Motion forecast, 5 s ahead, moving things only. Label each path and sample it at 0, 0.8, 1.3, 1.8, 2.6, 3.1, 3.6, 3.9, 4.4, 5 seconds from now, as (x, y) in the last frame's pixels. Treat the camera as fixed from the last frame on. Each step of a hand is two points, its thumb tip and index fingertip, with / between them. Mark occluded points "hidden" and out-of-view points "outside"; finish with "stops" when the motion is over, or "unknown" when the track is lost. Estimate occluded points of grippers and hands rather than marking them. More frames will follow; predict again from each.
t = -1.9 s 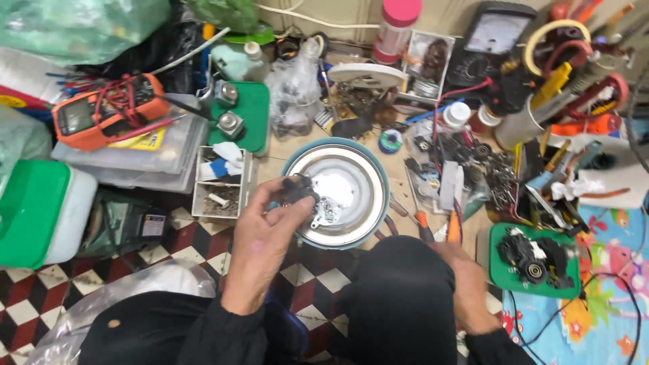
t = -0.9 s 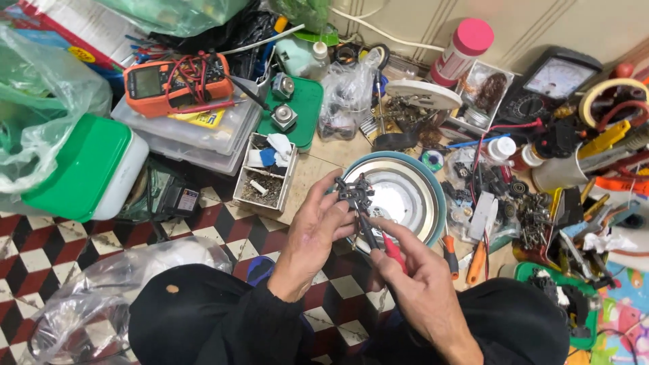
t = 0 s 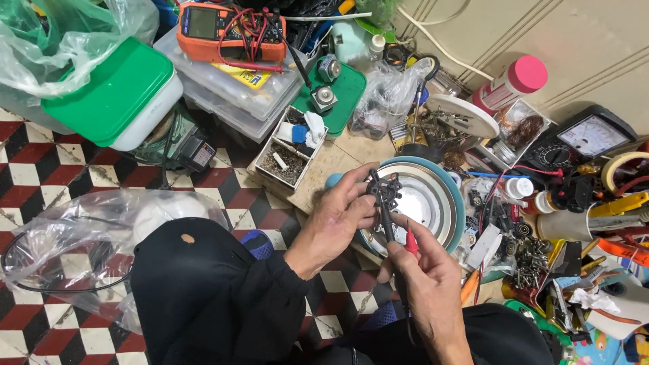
black kettle thermostat switch: (383, 191) (385, 190) (385, 190) (386, 190) (378, 197) (379, 197) (378, 199) (377, 200) stops
red multimeter probe: (412, 244) (407, 245) (407, 244) (406, 244) (403, 254) (442, 251) (488, 247) (521, 245) (565, 215) (470, 244)
black multimeter probe: (389, 234) (388, 237) (386, 235) (384, 234) (374, 254) (373, 258) (367, 261) (361, 265) (355, 265) (348, 263)
left hand: (372, 197)/(381, 165) (375, 196)/(381, 160) (376, 195)/(380, 162) (384, 199)/(382, 166) (381, 208)/(373, 178) (380, 207)/(374, 178) (378, 209)/(373, 178) (375, 211)/(371, 183) (372, 210)/(372, 184) (371, 213)/(372, 189)

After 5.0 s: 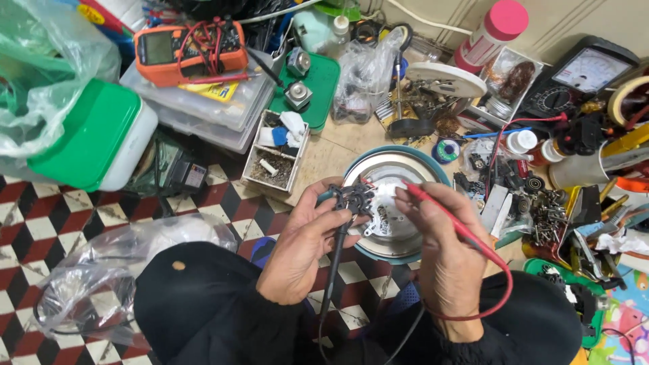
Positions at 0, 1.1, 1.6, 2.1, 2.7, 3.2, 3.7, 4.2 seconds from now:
black kettle thermostat switch: (354, 199) (362, 202) (364, 204) (367, 210) (366, 211) (359, 212) (365, 213) (364, 216)
red multimeter probe: (453, 222) (438, 234) (443, 235) (448, 237) (446, 235) (440, 233) (455, 232) (460, 223)
left hand: (348, 209)/(347, 183) (360, 213)/(354, 183) (363, 218)/(363, 192) (358, 223)/(365, 196) (360, 223)/(366, 197) (355, 224)/(354, 195) (358, 225)/(367, 197) (353, 231)/(369, 204)
right hand: (427, 203)/(425, 188) (407, 210)/(403, 203) (415, 218)/(411, 208) (414, 218)/(409, 213) (413, 214)/(408, 210) (410, 208)/(406, 207) (412, 215)/(410, 212) (418, 213)/(413, 210)

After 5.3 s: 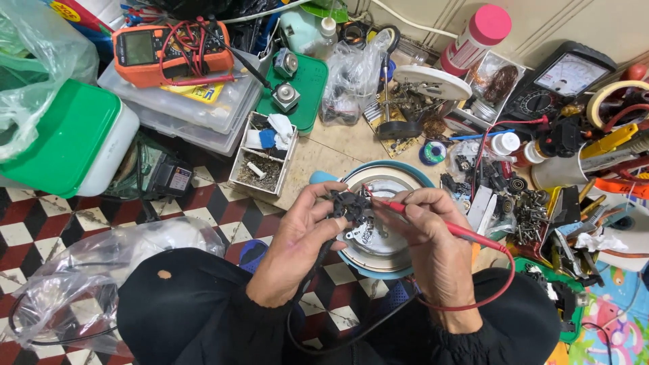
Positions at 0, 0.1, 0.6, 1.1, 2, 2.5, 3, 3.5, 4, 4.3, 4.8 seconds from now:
red multimeter probe: (444, 225) (442, 229) (431, 251) (432, 255) (419, 257) stops
black multimeter probe: (316, 264) (317, 261) (316, 257) (319, 256) (328, 257) stops
left hand: (346, 219)/(347, 191) (343, 216)/(343, 189) (341, 210)/(340, 184) (342, 211)/(337, 180) stops
right hand: (411, 210)/(406, 208) (413, 211)/(407, 207) (403, 229)/(400, 223) (403, 226)/(401, 220) (390, 233)/(389, 222) (385, 231)/(385, 225) stops

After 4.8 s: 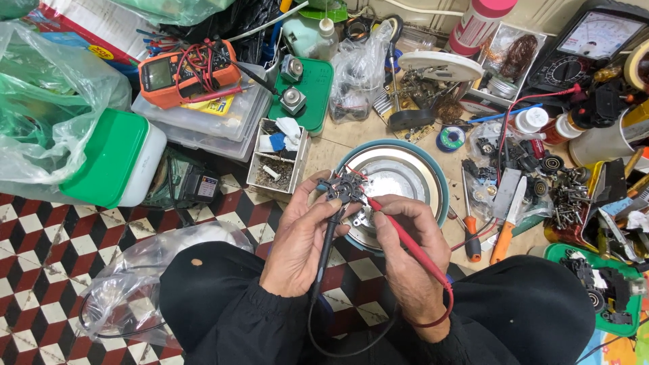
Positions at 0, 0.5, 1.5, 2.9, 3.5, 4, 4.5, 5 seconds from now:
red multimeter probe: (409, 241) (407, 242) (418, 235) (405, 238) (398, 242) (393, 243) (396, 237) (407, 234)
right hand: (378, 216)/(382, 212) (377, 216)/(381, 212) (385, 209)/(389, 205) (375, 216)/(377, 213) (368, 217)/(369, 214) (363, 215)/(361, 211) (366, 214)/(366, 212) (374, 210)/(378, 207)

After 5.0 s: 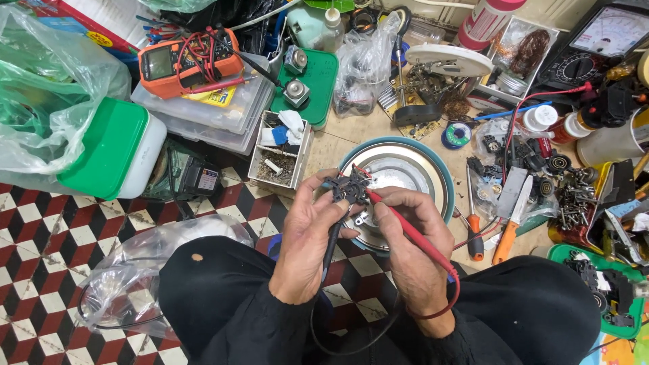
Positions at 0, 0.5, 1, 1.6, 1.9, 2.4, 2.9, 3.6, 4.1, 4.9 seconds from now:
black kettle thermostat switch: (350, 189) (353, 191) (357, 194) (356, 191) (354, 191) (354, 192) (357, 195) (348, 185) (345, 182) (361, 177)
red multimeter probe: (413, 233) (443, 217) (470, 188) (452, 194) (451, 198) (449, 196) (437, 205) (446, 195) (391, 303) (371, 294)
black multimeter probe: (331, 248) hidden hidden hidden hidden hidden hidden hidden (330, 247) (355, 240)
left hand: (345, 201)/(339, 174) (350, 205)/(344, 176) (353, 209)/(355, 181) (352, 206)/(354, 177) (349, 206)/(352, 176) (347, 211)/(354, 177) (353, 209)/(347, 179) (347, 201)/(344, 171) (343, 192)/(340, 170) (353, 189)/(341, 162)
right hand: (380, 208)/(383, 204) (404, 190)/(407, 189) (419, 175)/(423, 171) (396, 181)/(402, 180) (393, 182)/(399, 181) (393, 181)/(396, 182) (389, 185)/(392, 180) (393, 176)/(394, 177) (350, 257)/(352, 228) (355, 273)/(377, 290)

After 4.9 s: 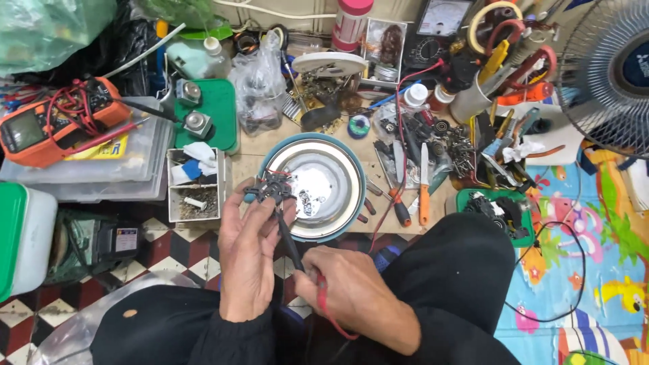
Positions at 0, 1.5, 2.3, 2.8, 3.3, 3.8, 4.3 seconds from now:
black kettle thermostat switch: (274, 188) (288, 163) (293, 156) (289, 151) (287, 154) (281, 156) (281, 158)
red multimeter probe: (321, 291) (409, 164) stops
left hand: (268, 201)/(253, 180) (271, 148)/(277, 147) (217, 166)/(242, 158) (283, 191)/(259, 152) (298, 173)/(272, 130) (288, 168)/(272, 136) (288, 180)/(271, 136)
right hand: (299, 277)/(323, 284) (308, 173)/(304, 147) (310, 164)/(312, 155) (305, 167)/(310, 157) (308, 167)/(307, 138) (298, 163)/(298, 146) (297, 160)/(294, 149)

